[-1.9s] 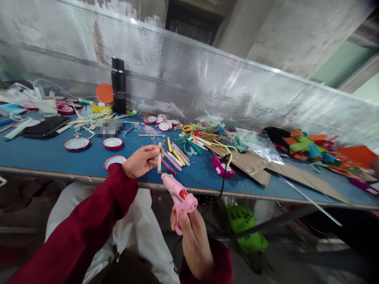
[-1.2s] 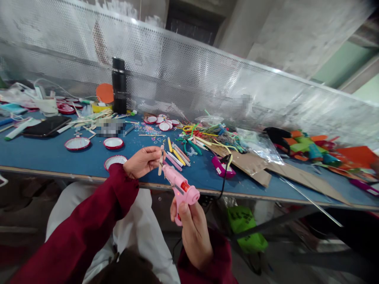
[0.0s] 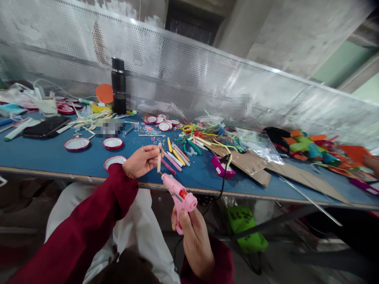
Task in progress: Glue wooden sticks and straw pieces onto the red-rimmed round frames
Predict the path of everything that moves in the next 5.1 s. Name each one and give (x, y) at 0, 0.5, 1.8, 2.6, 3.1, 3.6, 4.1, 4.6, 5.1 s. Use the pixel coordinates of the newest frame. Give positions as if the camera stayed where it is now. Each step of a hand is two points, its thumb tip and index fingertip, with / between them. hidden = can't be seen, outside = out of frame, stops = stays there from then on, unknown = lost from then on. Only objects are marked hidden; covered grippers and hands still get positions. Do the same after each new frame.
pink hot glue gun: (180, 196) (203, 185) (200, 177) stops
flat wooden craft stick: (159, 158) (159, 156) (161, 210) (144, 155) (147, 145) (139, 151) (141, 152) stops
red-rimmed round frame: (115, 163) (115, 163) (115, 163) (115, 162) (127, 164) (130, 171) stops
left hand: (162, 150)/(161, 154) (160, 147)/(160, 151) (167, 200)/(166, 199) (126, 172)/(118, 152) (126, 162)/(128, 153) (126, 163)/(125, 166) stops
right hand: (182, 207)/(174, 220) (201, 198)/(203, 187) (171, 190)/(166, 189) (157, 137)/(159, 148) (157, 129)/(158, 135) (145, 137)/(145, 144) (146, 141)/(146, 148) (152, 137)/(151, 144) (153, 138)/(151, 144)

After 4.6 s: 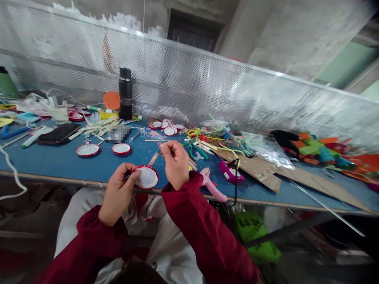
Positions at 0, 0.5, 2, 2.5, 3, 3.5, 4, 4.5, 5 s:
flat wooden craft stick: (154, 158) (154, 159) (152, 158) (152, 158) (148, 150) (152, 148) (149, 136) (148, 138) hidden
red-rimmed round frame: (146, 177) (145, 178) (146, 172) (146, 172) (144, 166) (147, 165) (147, 148) stops
left hand: (139, 171)/(137, 173) (138, 170)/(136, 172) (139, 167)/(136, 169) (142, 166)/(137, 168) (139, 162)/(137, 163) (144, 158)/(141, 161) (143, 144)/(140, 145) (146, 147)/(144, 143) (147, 148)/(144, 143)
right hand: (163, 144)/(161, 150) (163, 145)/(161, 151) (157, 148)/(156, 155) (156, 148)/(155, 155) (149, 160)/(148, 158) (148, 159)/(149, 160) (157, 148)/(151, 148) stops

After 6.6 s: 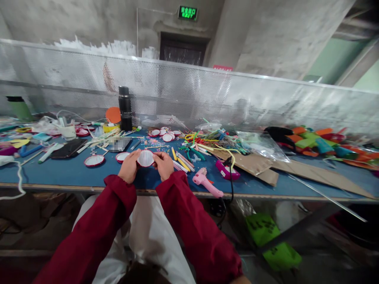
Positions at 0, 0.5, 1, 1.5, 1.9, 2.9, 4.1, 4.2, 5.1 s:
flat wooden craft stick: hidden hidden hidden hidden hidden hidden (144, 151) (145, 152) (144, 160)
red-rimmed round frame: (146, 159) (146, 159) (148, 157) (147, 158) (147, 159) (145, 161) (143, 161) (144, 163) (143, 168)
right hand: (154, 155)/(153, 154) (152, 154)/(152, 155) (145, 159)/(152, 154) (152, 157)/(152, 154) (154, 157)/(153, 155) (151, 159)/(151, 158) (153, 157)/(155, 155) (157, 155)/(158, 153) unknown

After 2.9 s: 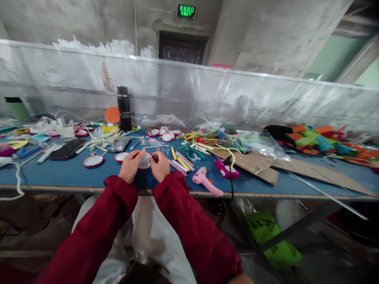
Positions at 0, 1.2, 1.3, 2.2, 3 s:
flat wooden craft stick: hidden (143, 151) (145, 152) (144, 160) (144, 160)
thin pale straw: hidden (155, 147) (155, 147) hidden (164, 114)
left hand: (147, 151)/(146, 153) (142, 151)/(144, 154) (143, 153)/(146, 156) (123, 152)/(132, 153) (129, 156)/(131, 151)
right hand: (150, 158)/(150, 157) (152, 157)/(154, 155) (156, 155)/(158, 153) unknown

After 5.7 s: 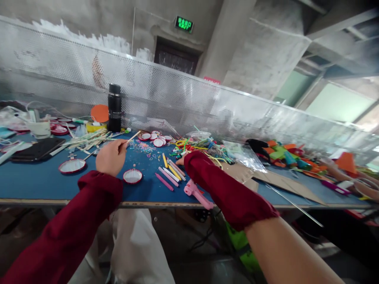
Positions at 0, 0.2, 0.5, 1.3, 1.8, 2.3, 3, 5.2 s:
thin pale straw: (133, 137) (138, 137) (141, 142) (142, 144) (143, 147) (137, 146) hidden hidden
green-handled cutting pliers: hidden hidden (191, 147) (151, 158) (151, 160) (145, 155) (138, 157) hidden
left hand: (126, 144)/(128, 144) (131, 142)/(134, 142) (136, 144)/(137, 144) (136, 146)/(139, 147) (139, 149)/(139, 150) (133, 146)/(136, 142) (135, 145)/(135, 144) (127, 155)/(130, 157)

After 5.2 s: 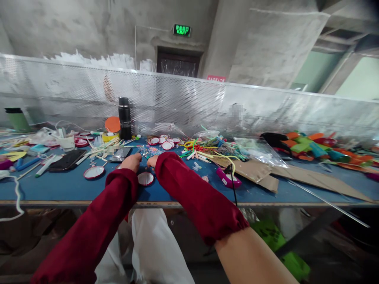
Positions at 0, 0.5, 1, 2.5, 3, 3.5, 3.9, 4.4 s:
green-handled cutting pliers: hidden hidden (153, 156) hidden (192, 163) stops
short pale straw piece: hidden hidden hidden (140, 147) (147, 210) (153, 211) (155, 222) (154, 225)
left hand: (139, 160)/(141, 161) (138, 158)/(140, 160) (143, 151)/(144, 149) (140, 145)/(138, 150) (145, 208)/(144, 214) (150, 208)/(150, 216) (152, 221)/(154, 225) (152, 231)/(155, 228)

